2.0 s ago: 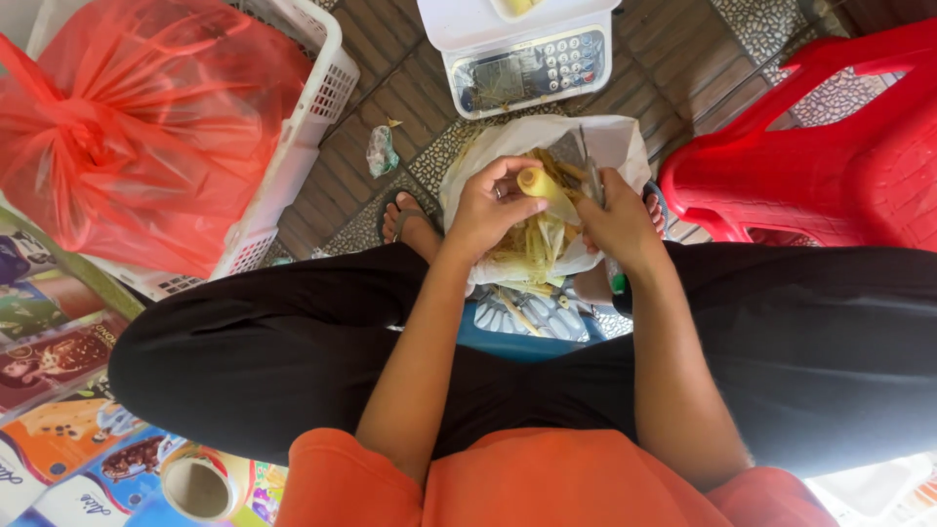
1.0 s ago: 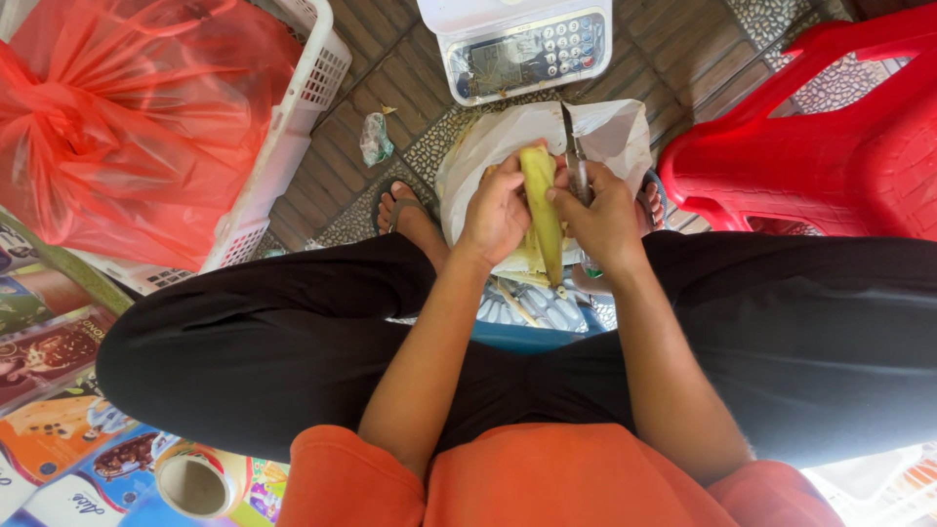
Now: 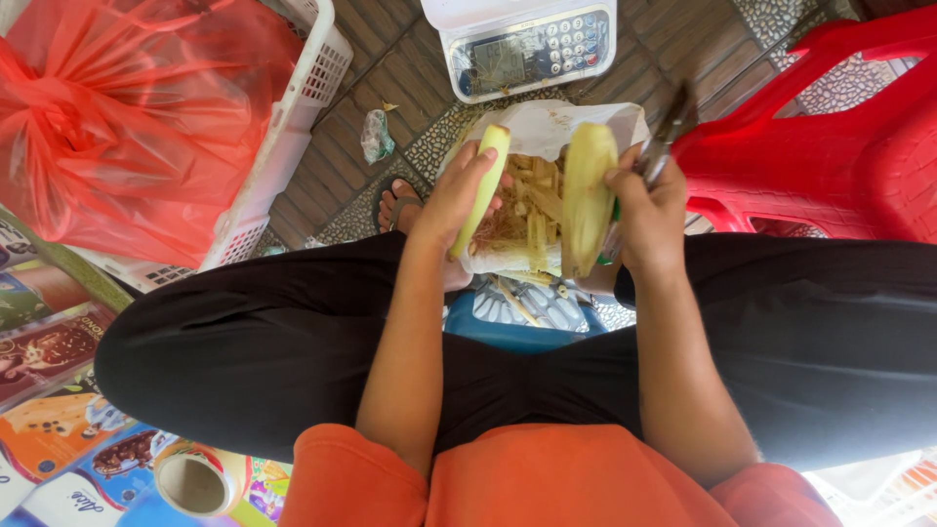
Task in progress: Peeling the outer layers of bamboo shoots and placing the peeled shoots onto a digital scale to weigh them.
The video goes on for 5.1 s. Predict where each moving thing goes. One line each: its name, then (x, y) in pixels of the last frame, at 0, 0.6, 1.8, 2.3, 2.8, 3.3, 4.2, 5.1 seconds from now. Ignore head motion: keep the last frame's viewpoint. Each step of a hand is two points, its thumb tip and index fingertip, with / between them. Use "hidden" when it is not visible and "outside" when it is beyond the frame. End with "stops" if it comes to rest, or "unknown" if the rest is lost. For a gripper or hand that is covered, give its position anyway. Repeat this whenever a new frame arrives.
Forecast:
pale green shoot: (480, 187) (509, 157) (499, 165) (506, 156) (493, 165) (517, 168) (512, 170) (504, 176)
green and clear utility knife: (654, 149) hidden (554, 182) (604, 281) (590, 280) (575, 246) (566, 244) (566, 240)
left hand: (495, 152)/(504, 149) (530, 175)/(522, 132) (533, 178)/(532, 140) (521, 173)/(525, 138) (485, 169)/(499, 153) (502, 174)/(508, 166) (513, 180)/(513, 156) (516, 192)/(515, 150)
right hand: (611, 173)/(619, 169) (553, 204)/(553, 147) (548, 192)/(548, 154) (557, 200)/(558, 184) (553, 225)/(544, 196) (562, 199)/(554, 154) (551, 196)/(555, 153) (554, 193)/(558, 152)

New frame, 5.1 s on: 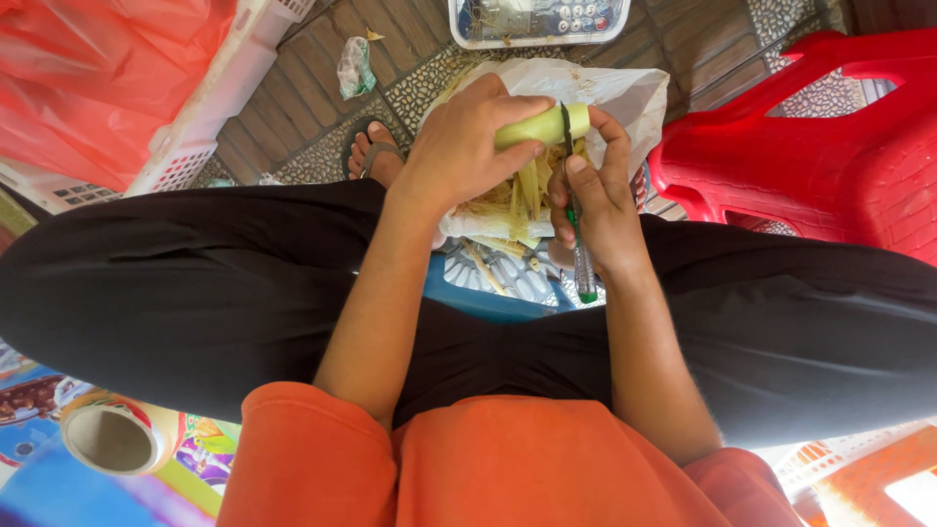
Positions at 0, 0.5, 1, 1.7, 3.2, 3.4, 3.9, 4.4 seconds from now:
pale green shoot: (527, 129) (539, 117) (545, 115) (545, 111) (549, 80) (530, 58) (526, 87) (549, 83)
green and clear utility knife: (575, 214) (582, 206) (587, 203) (587, 200) (590, 207) (557, 233) (610, 204) (593, 222)
left hand: (537, 150)/(546, 101) (550, 141)/(552, 91) (555, 136)/(560, 92) (555, 130)/(551, 85) (549, 86)/(547, 34) (525, 60)/(519, 6) (531, 77)/(541, 48) (548, 81)/(556, 39)
right hand: (576, 160)/(586, 115) (584, 160)/(595, 110) (586, 160)/(597, 111) (584, 160)/(603, 107) (589, 149)/(592, 96) (538, 178)/(534, 139) (604, 144)/(596, 93) (578, 160)/(575, 113)

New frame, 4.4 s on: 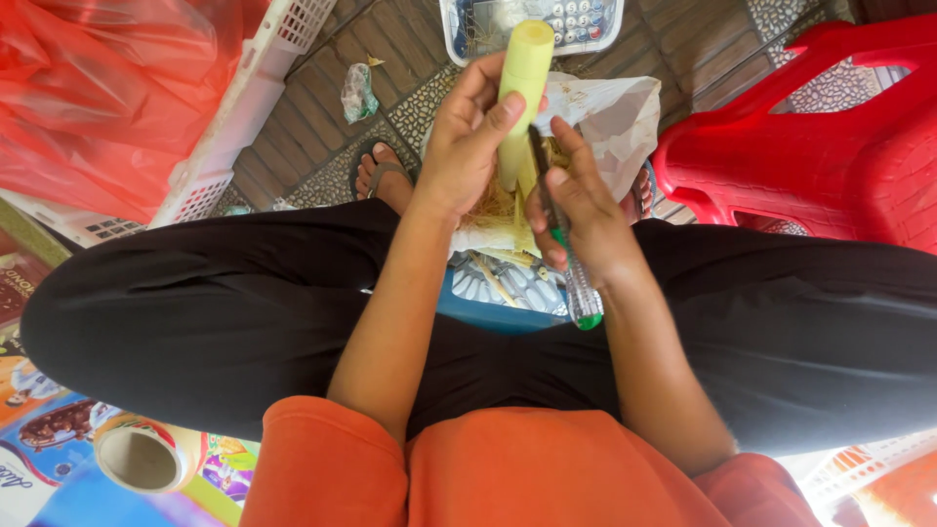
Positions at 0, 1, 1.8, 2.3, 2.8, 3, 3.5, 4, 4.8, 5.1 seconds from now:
pale green shoot: (521, 100) (513, 112) (555, 137) (558, 140) (545, 135) (536, 120) (490, 86) (574, 141) (571, 158) (587, 144)
green and clear utility knife: (558, 231) (551, 198) (544, 230) stops
curled pale green husk: hidden hidden (603, 145) (624, 139) (606, 145) (609, 147) (549, 183) (556, 187) (574, 197) (574, 197)
left hand: (518, 98)/(524, 58) (518, 104)/(516, 75) (549, 130)/(550, 112) (539, 127)/(545, 105) (547, 128)/(545, 93) (542, 116)/(529, 89) (472, 68)/(462, 40) (582, 146)/(562, 111) (537, 112)/(509, 138) (556, 171)/(555, 155)
right hand: (556, 170)/(553, 124) (553, 155)/(556, 127) (571, 145)/(571, 121) (572, 145)/(584, 117) (551, 159)/(565, 113) (555, 152)/(572, 131) (529, 206)/(528, 176) (568, 145)/(577, 116) (592, 144)/(578, 109) (618, 131)/(610, 81)

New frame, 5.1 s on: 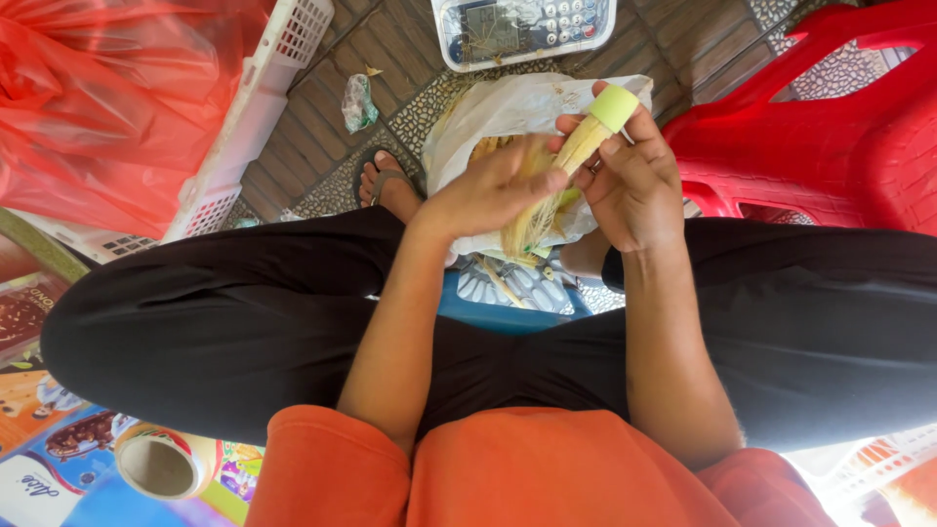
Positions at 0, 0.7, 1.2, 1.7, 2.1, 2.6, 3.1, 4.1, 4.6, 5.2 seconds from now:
pale green shoot: (580, 149) (612, 128) (620, 129) (648, 122) (632, 127) (603, 144) (585, 153) (531, 142) (507, 122) (498, 116)
left hand: (549, 178)/(550, 162) (549, 160)/(538, 176) (581, 186)/(564, 190) (560, 177)/(548, 164) (553, 187)/(537, 177) (556, 147)/(544, 103) (533, 141)/(534, 144) (513, 128)/(516, 93) (468, 100)/(474, 72) (446, 88)/(447, 67)
right hand: (609, 136)/(599, 87) (656, 117)/(658, 71) (660, 119)/(667, 106) (687, 115)/(699, 105) (661, 116)/(671, 98) (634, 128)/(624, 83) (594, 140)/(608, 96) (548, 178)/(538, 181) (542, 185)/(527, 185) (553, 176)/(538, 197)

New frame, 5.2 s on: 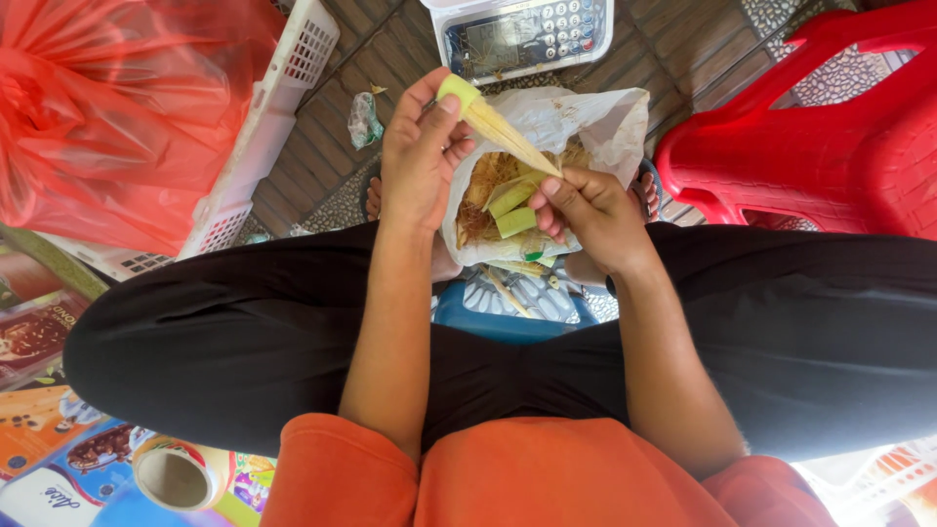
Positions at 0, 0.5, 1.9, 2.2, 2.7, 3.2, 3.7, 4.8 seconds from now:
pale green shoot: (495, 124) (466, 10) outside hidden hidden hidden hidden hidden
green and clear utility knife: (533, 249) (533, 249) (533, 249) (533, 249) (570, 223) (606, 199) (632, 205) (639, 214)
white plastic bag: (542, 173) (542, 173) (542, 173) (542, 173) (545, 187) (540, 172) (545, 173) (556, 187)
left hand: (443, 99)/(444, 78) (439, 26)/(451, 35) outside (575, 170)/(576, 186) (546, 229)/(534, 215) (600, 189)/(590, 194) (585, 167)/(588, 173) (520, 216)/(519, 207)
right hand: (551, 182)/(538, 202) (514, 193)/(513, 217) (511, 205)/(517, 221) (579, 184)/(573, 171) (604, 179)/(600, 168) (598, 171)/(605, 155) (635, 175)/(631, 166) (625, 185)/(620, 172)

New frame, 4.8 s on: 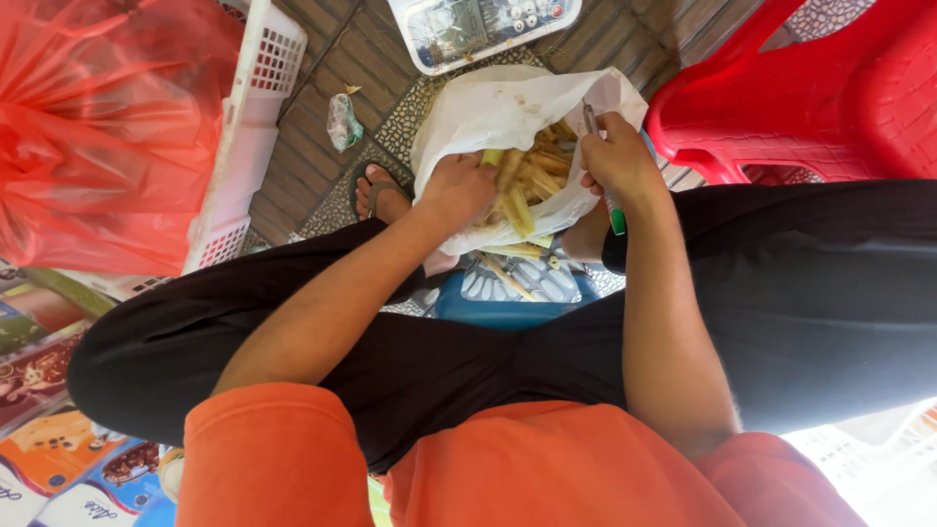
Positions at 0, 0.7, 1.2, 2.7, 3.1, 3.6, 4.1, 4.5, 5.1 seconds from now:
green and clear utility knife: (603, 167) (578, 125) (555, 229) (529, 224) (534, 225) (545, 241) (517, 227) stops
thin yellowish shoot: hidden hidden (460, 141) (468, 173) (471, 174) (466, 155) (470, 150) (471, 152) (433, 176)
white plastic bag: (520, 155) (515, 145) (496, 148) stops
left hand: (491, 191)/(490, 183) (535, 153)/(522, 142) (471, 154)/(462, 135) (495, 187)/(485, 151) (501, 187)/(491, 146) (458, 157)/(481, 134) (454, 163)/(469, 172) (459, 164)/(469, 168) (472, 175)/(469, 139)
right hand: (586, 141)/(582, 130) (569, 139)/(567, 91) (522, 170)/(506, 136) (511, 185)/(511, 159) (519, 174)/(517, 156) (528, 177)/(520, 149) (509, 183)/(495, 138) (506, 188)/(497, 144) (512, 182)/(508, 136)

